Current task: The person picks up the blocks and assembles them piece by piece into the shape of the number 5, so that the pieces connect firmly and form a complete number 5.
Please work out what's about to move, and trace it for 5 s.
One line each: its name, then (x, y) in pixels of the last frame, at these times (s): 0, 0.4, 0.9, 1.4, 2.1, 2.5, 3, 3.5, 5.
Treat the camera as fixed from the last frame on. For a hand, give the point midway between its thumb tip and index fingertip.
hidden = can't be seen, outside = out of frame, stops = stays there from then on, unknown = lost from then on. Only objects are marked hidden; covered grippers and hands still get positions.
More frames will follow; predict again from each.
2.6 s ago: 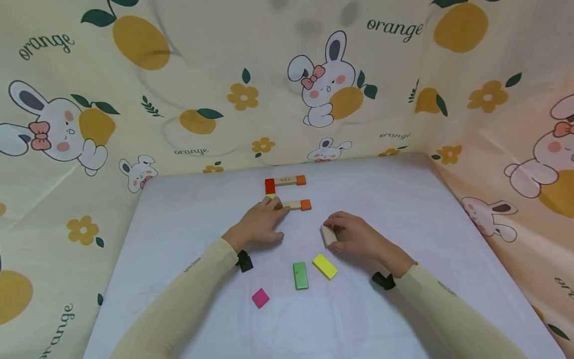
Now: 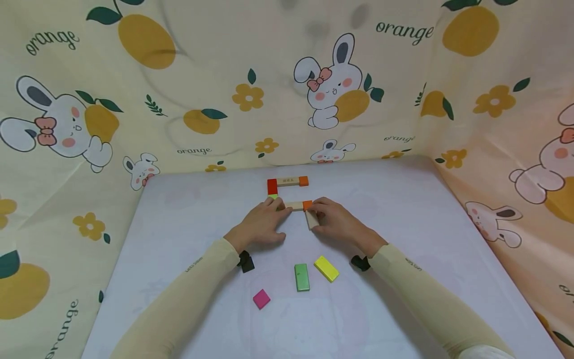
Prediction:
yellow rectangular block: (326, 268) (326, 268) (326, 268) (326, 268) (326, 268) (326, 268) (326, 268) (327, 268) (320, 258)
left hand: (295, 221) (295, 221) (294, 221) (295, 221) (295, 220) (296, 213) (318, 233) (333, 268) (326, 259)

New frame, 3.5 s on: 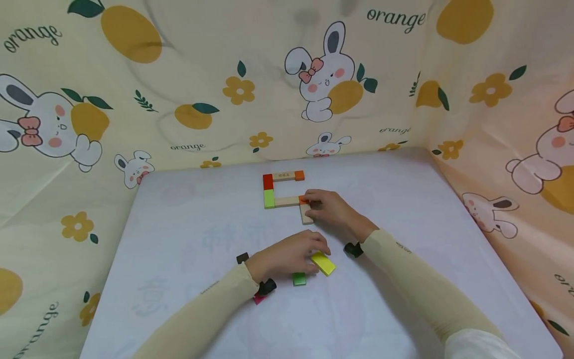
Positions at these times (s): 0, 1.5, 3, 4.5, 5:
yellow rectangular block: (323, 262) (316, 252) (303, 231) stops
left hand: (328, 263) (321, 253) (308, 234) (307, 231) (305, 252)
right hand: (309, 206) (309, 207) (308, 208) (309, 205) (320, 220)

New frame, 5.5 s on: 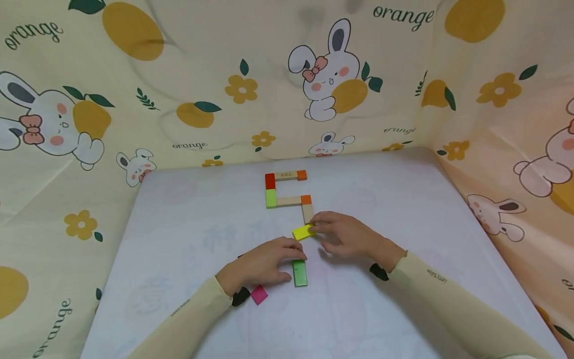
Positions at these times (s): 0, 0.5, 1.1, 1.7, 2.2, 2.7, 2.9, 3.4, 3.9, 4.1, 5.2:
green rectangular block: (300, 273) (300, 273) (296, 269) (287, 250) (280, 240) stops
left hand: (303, 268) (306, 269) (300, 267) (290, 250) (282, 240) (284, 238) (285, 239) (285, 239) (286, 238) (286, 235) (257, 260)
right hand: (321, 237) (321, 237) (320, 237) (320, 237) (321, 236) (321, 236) (320, 237) (319, 237) (316, 236) (313, 236) (301, 248)

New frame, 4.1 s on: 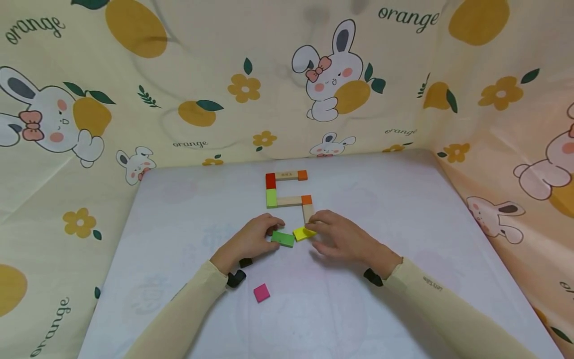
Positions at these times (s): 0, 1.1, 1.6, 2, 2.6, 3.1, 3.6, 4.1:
black square block: (246, 262) (244, 259) (247, 256) (254, 245) (264, 228) stops
left hand: (287, 235) (258, 260) (256, 259) (262, 247) (274, 231) (276, 232) (279, 236) (280, 236)
right hand: (314, 236) (301, 248) stops

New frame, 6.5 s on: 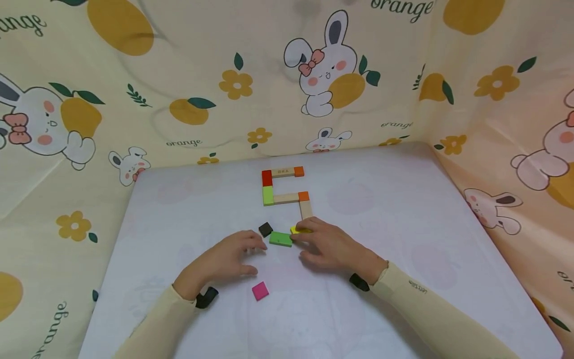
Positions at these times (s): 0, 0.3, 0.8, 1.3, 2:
magenta square block: (260, 290) (260, 290) (260, 290) (254, 262) (258, 216)
left hand: (267, 261) (269, 286) (269, 291) (263, 263) (267, 217)

